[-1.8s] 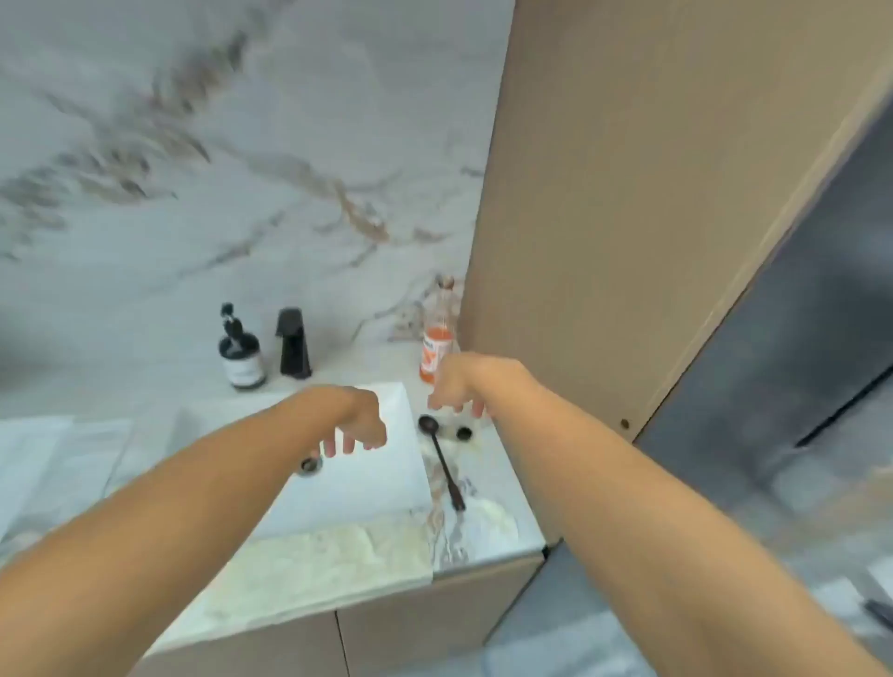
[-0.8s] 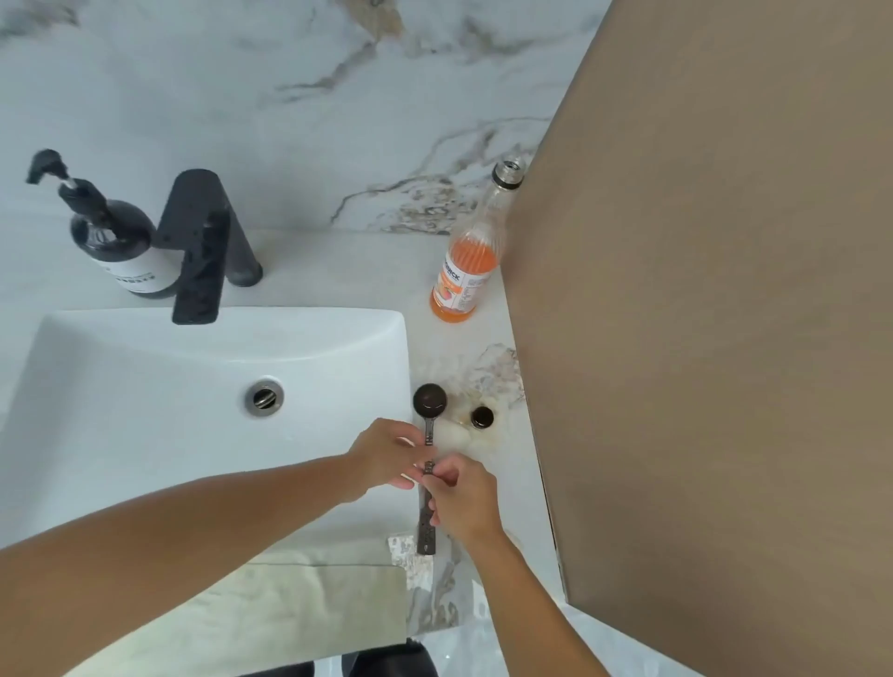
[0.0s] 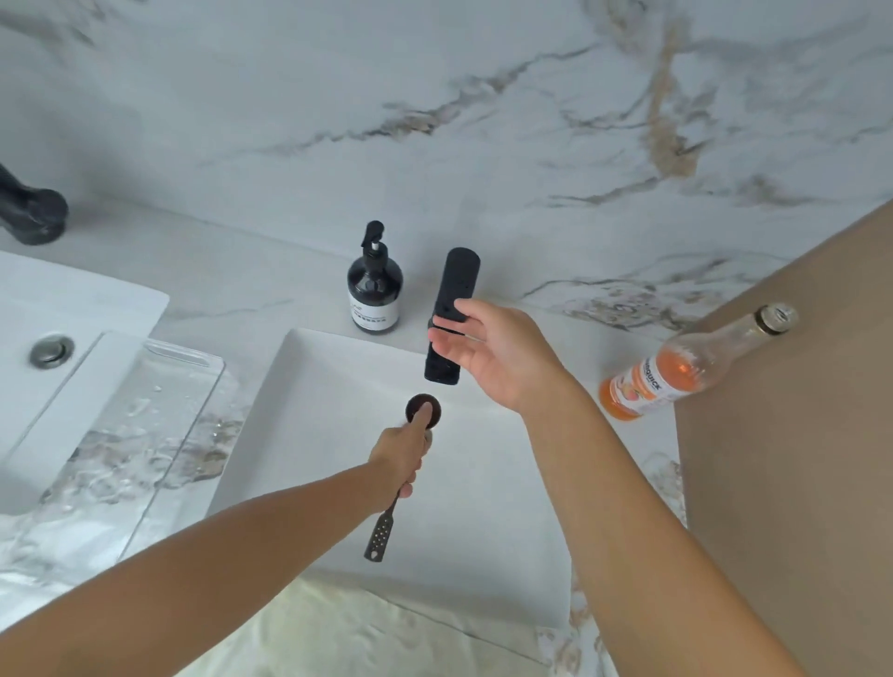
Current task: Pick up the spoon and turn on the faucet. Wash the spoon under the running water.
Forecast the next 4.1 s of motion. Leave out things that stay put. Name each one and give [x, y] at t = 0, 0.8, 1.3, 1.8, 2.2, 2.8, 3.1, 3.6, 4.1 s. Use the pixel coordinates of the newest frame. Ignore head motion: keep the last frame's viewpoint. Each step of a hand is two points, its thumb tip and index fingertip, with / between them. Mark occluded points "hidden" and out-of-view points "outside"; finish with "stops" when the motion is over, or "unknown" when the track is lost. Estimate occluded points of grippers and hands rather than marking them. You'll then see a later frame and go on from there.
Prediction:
dark brown long-handled spoon: [399, 476] [404, 459] [455, 446] [451, 454] [460, 457] [458, 443] [464, 451] [434, 466] [447, 453]
left hand: [428, 409]/[417, 448] [422, 414]/[426, 428] [429, 408]/[437, 403] [405, 413]/[426, 409] [416, 427]/[433, 419] [411, 412]/[438, 403] [416, 411]/[441, 408] [449, 404]/[450, 390] [436, 380]/[420, 392]
right hand: [456, 309]/[444, 310] [468, 400]/[461, 400] [464, 454]/[475, 494] [464, 456]/[482, 490] [471, 459]/[490, 497] [460, 445]/[479, 491] [474, 452]/[487, 502] [439, 461]/[451, 516] [458, 454]/[475, 504]

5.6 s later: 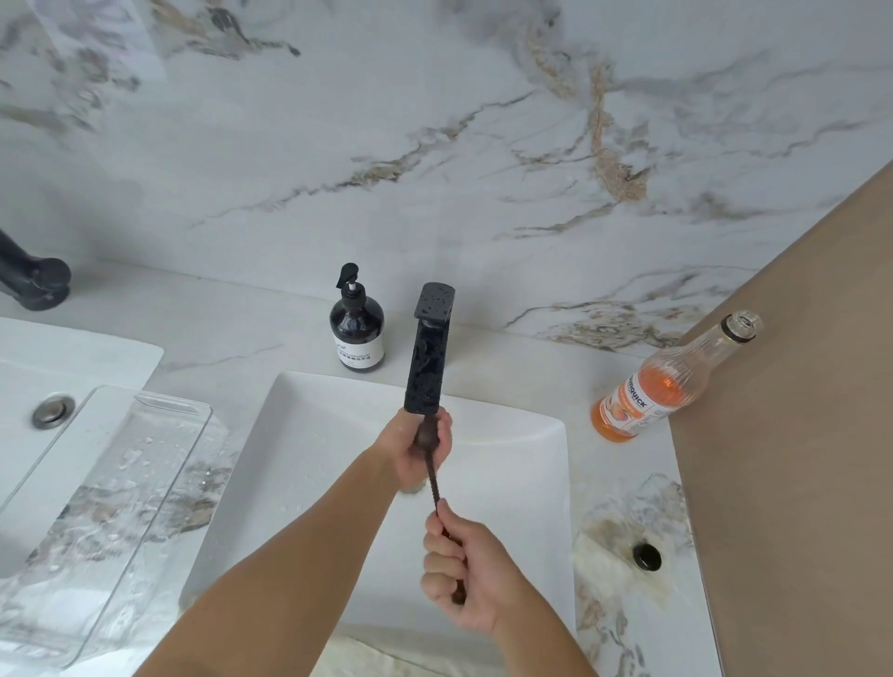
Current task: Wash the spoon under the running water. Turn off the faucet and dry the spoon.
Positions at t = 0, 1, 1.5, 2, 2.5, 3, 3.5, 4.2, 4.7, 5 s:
dark brown long-handled spoon: [437, 504] [461, 481] [393, 503] [392, 500] [384, 502] [383, 521] [453, 432] [492, 381] [483, 370] [541, 294]
left hand: [445, 403]/[439, 416] [428, 411]/[441, 415] [425, 413]/[416, 432] [423, 431]/[433, 456] [410, 435]/[413, 461] [403, 463]/[415, 483] [450, 443]/[428, 516] [476, 389]/[456, 475] [478, 394]/[500, 436] [489, 412]/[509, 420]
right hand: [427, 512]/[439, 538] [464, 483]/[466, 516] [422, 432]/[410, 413] [421, 447]/[410, 422] [480, 383]/[466, 364] [451, 419]/[463, 387] [471, 285]/[455, 326] [457, 253]/[471, 319] [419, 381]/[449, 385] [515, 334]/[522, 322]

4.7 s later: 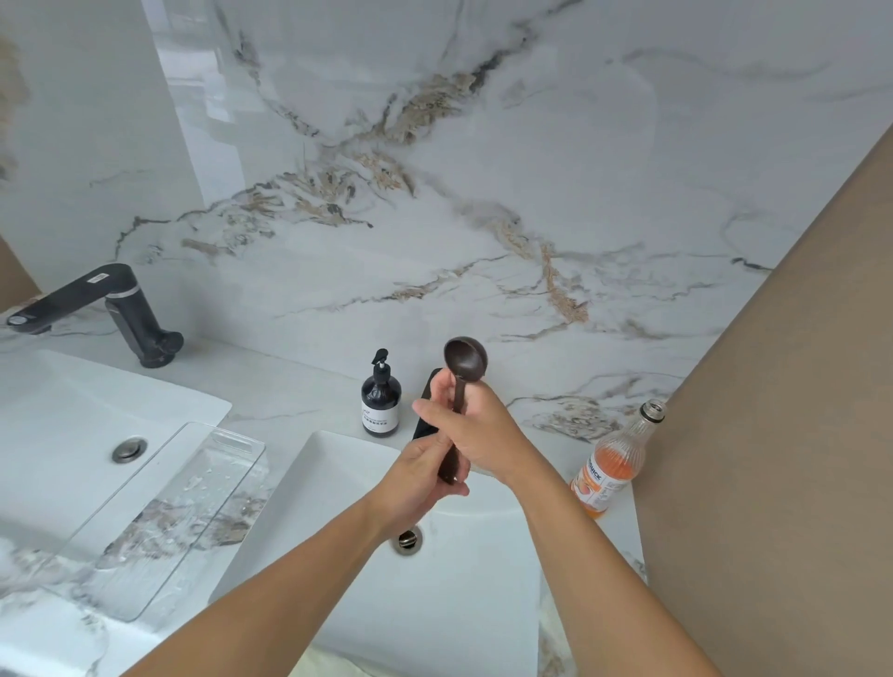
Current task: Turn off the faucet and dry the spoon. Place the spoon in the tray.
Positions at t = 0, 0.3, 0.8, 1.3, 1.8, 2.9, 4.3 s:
dark brown long-handled spoon: [458, 409] [495, 366] [496, 382] [408, 466] [316, 445] [195, 453] [167, 526]
left hand: [457, 430]/[469, 460] [462, 442]/[476, 451] [467, 465]/[480, 477] [416, 535]/[417, 539] [297, 500]/[295, 502] [159, 503]/[159, 507] [130, 567]/[129, 567]
right hand: [417, 406]/[434, 409] [476, 385]/[480, 378] [464, 421]/[466, 413] [393, 476]/[407, 469] [315, 444]/[309, 444] [182, 457]/[195, 455] [144, 526]/[167, 527]

